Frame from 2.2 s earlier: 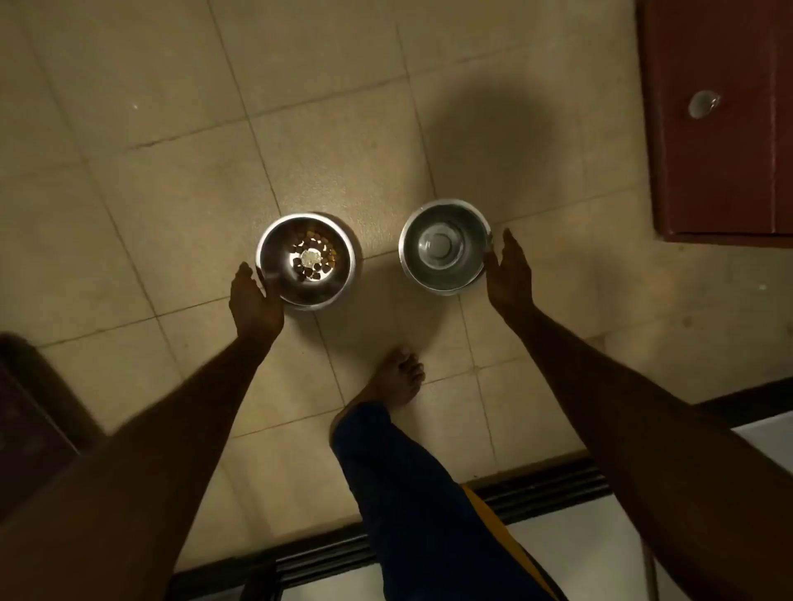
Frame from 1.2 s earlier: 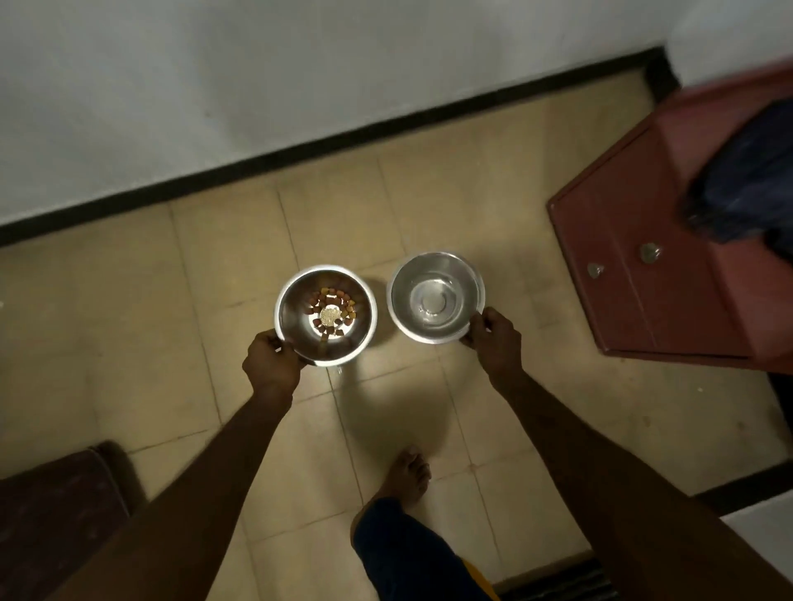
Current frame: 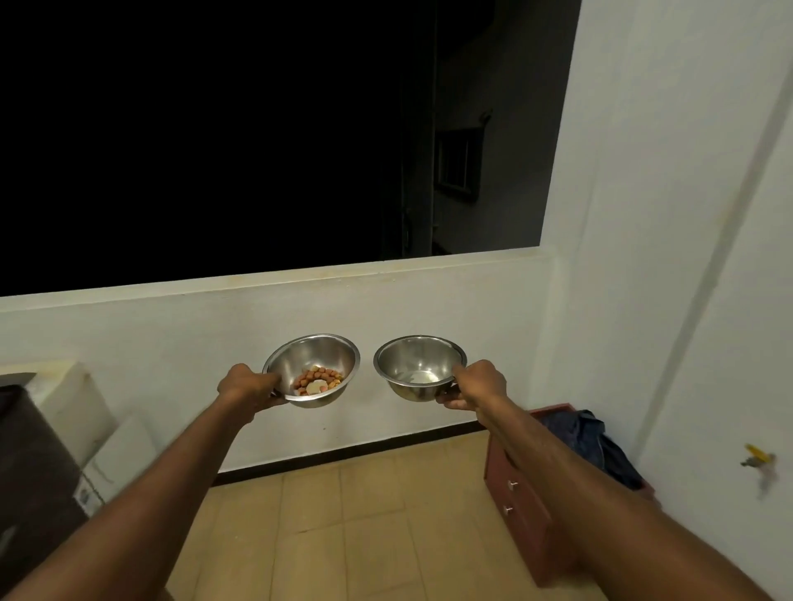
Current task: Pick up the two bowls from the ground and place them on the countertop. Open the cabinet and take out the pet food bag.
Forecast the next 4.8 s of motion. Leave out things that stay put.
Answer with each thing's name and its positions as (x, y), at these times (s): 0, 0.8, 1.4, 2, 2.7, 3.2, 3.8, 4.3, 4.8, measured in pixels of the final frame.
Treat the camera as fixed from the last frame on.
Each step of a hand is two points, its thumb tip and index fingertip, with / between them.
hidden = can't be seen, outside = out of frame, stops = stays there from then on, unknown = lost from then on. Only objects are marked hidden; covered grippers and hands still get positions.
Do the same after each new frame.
steel bowl with kibble: (311, 369) outside hidden hidden hidden hidden hidden hidden hidden
steel water bowl: (420, 367) outside hidden hidden hidden hidden hidden hidden hidden
left hand: (280, 386)/(270, 389) outside unknown
right hand: (455, 373)/(454, 379) outside unknown

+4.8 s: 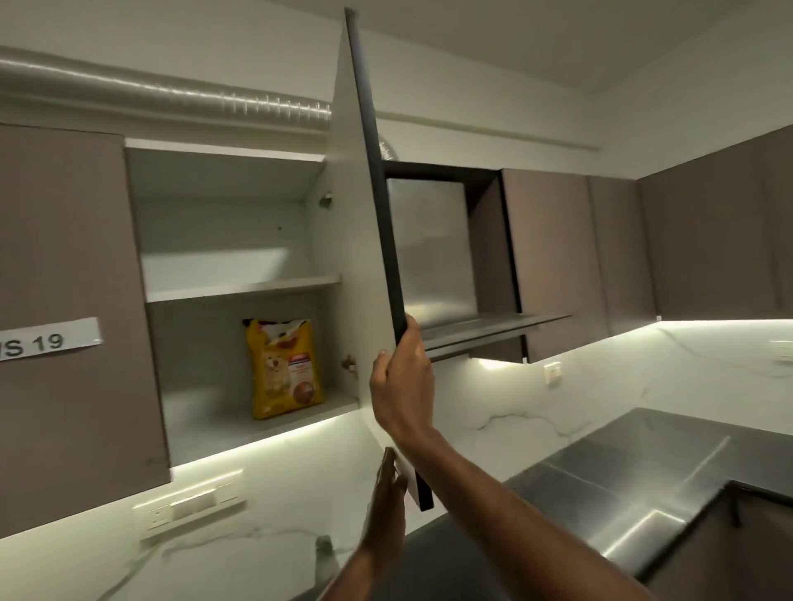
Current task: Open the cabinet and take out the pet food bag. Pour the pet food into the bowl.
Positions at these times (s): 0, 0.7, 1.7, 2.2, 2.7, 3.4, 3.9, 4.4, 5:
brown cabinet door with instruction sheet: (365, 260) (452, 317) (452, 317) (452, 317) (452, 317) hidden hidden hidden hidden
yellow Pedigree pet food bag: (284, 368) (284, 368) (273, 366) (291, 442) outside outside outside outside outside
left hand: (412, 454)/(398, 460) (368, 395)/(364, 392) (253, 356)/(254, 366) (258, 433)/(262, 440) outside outside outside outside outside
right hand: (386, 348)/(405, 314) (392, 337)/(397, 291) (306, 349)/(304, 362) (336, 419)/(326, 428) outside outside outside outside outside

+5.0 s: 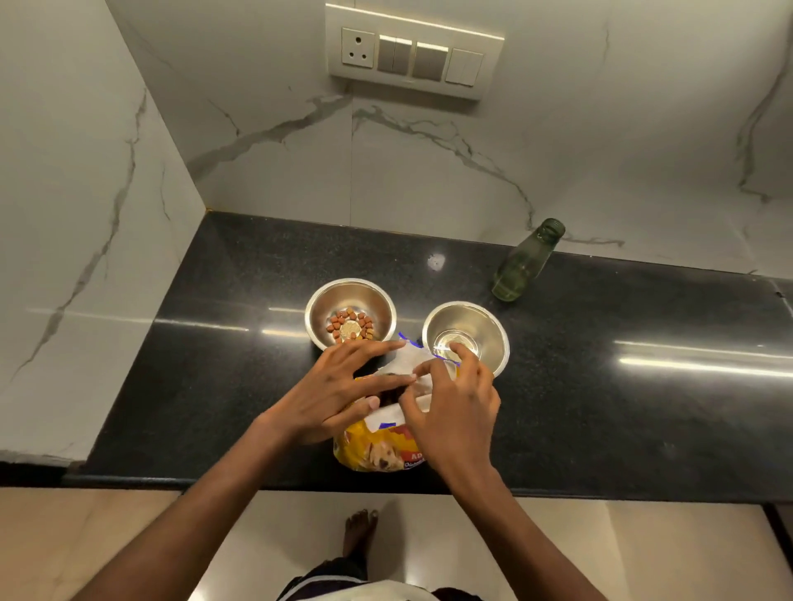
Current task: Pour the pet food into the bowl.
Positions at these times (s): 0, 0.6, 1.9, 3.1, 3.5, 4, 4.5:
yellow Pedigree pet food bag: (387, 421) (392, 428) (392, 417) (427, 342) (421, 330) (407, 321) (399, 323)
left hand: (379, 395)/(413, 372) (389, 383)/(414, 363) (374, 385)/(396, 365) (373, 329)/(411, 323) (372, 329)/(407, 317) (331, 328)/(388, 311) (322, 325)/(384, 314)
right hand: (407, 390)/(420, 371) (424, 410)/(415, 379) (417, 418)/(434, 378) (400, 266)/(420, 292) (387, 255)/(413, 278) (367, 252)/(401, 268) (366, 254)/(398, 270)

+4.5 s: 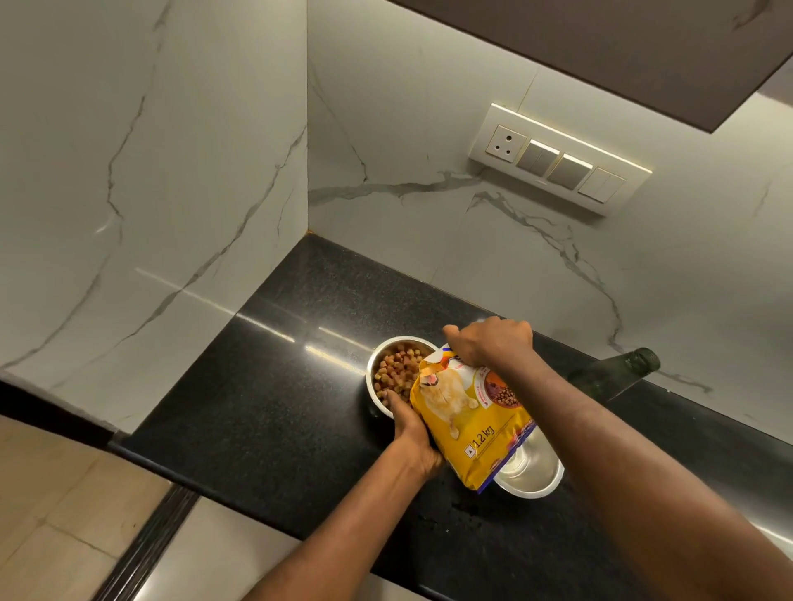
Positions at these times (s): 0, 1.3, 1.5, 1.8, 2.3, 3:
yellow Pedigree pet food bag: (471, 415) (444, 460) (431, 474) (426, 490) (438, 484) (463, 508)
left hand: (387, 383)/(448, 391) (405, 369)/(441, 399) (395, 389)/(431, 407) (401, 413)/(423, 421) (404, 468)/(401, 381) (464, 426)/(454, 445)
right hand: (452, 329)/(477, 353) (516, 419)/(499, 430) (503, 457)/(488, 448) (485, 476)/(483, 459) (471, 550)/(538, 442) (499, 446)/(522, 458)

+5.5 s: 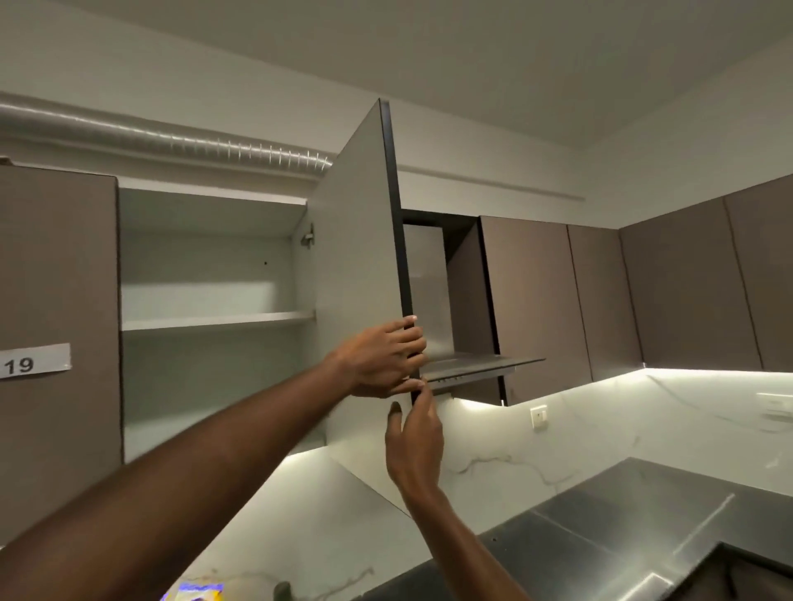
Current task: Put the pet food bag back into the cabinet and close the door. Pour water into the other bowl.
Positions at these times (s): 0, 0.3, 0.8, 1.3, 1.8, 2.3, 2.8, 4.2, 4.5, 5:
brown cabinet door with instruction sheet: (359, 304) (315, 303) (258, 316) (272, 331) (208, 457) stops
green bottle: (283, 591) (283, 591) (283, 591) (283, 591) (283, 591) outside outside outside outside outside
left hand: (421, 383)/(409, 357) (337, 377)/(325, 372) (144, 398)/(144, 360) (146, 409)/(138, 376) (97, 512)/(65, 497) outside outside outside outside outside
right hand: (393, 405)/(417, 380) (302, 429)/(306, 406) (113, 456)/(144, 414) (131, 457)/(148, 422) (195, 530)/(179, 499) outside/(292, 593) outside outside outside outside

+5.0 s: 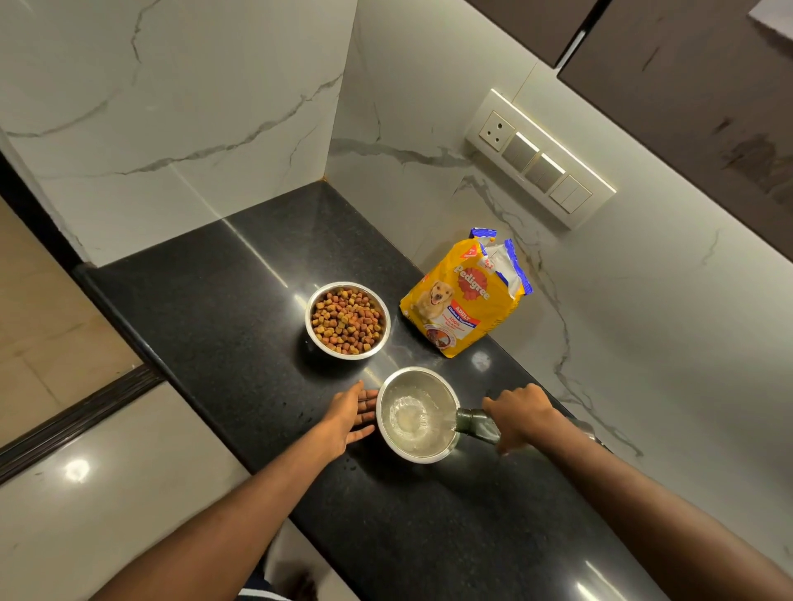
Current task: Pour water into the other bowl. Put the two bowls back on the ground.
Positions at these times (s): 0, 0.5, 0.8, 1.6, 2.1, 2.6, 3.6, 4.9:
steel bowl with kibble: (347, 321) (347, 321) (347, 321) (347, 321) (341, 324) (223, 349) outside outside
steel water bowl: (419, 415) (419, 415) (419, 415) (419, 415) (418, 416) (401, 398) outside outside
green bottle: (518, 431) (515, 420) (488, 419) (522, 365) (521, 369) (521, 369) hidden hidden
left hand: (363, 385)/(382, 397) (361, 382)/(379, 391) (332, 360)/(339, 371) (319, 331)/(316, 341) (311, 341)/(316, 349) (189, 382)/(196, 387) outside outside
right hand: (496, 453)/(495, 405) (484, 441)/(491, 401) (472, 433)/(482, 399) (506, 355)/(537, 360) (453, 438)/(441, 459) (428, 426)/(417, 434) outside outside

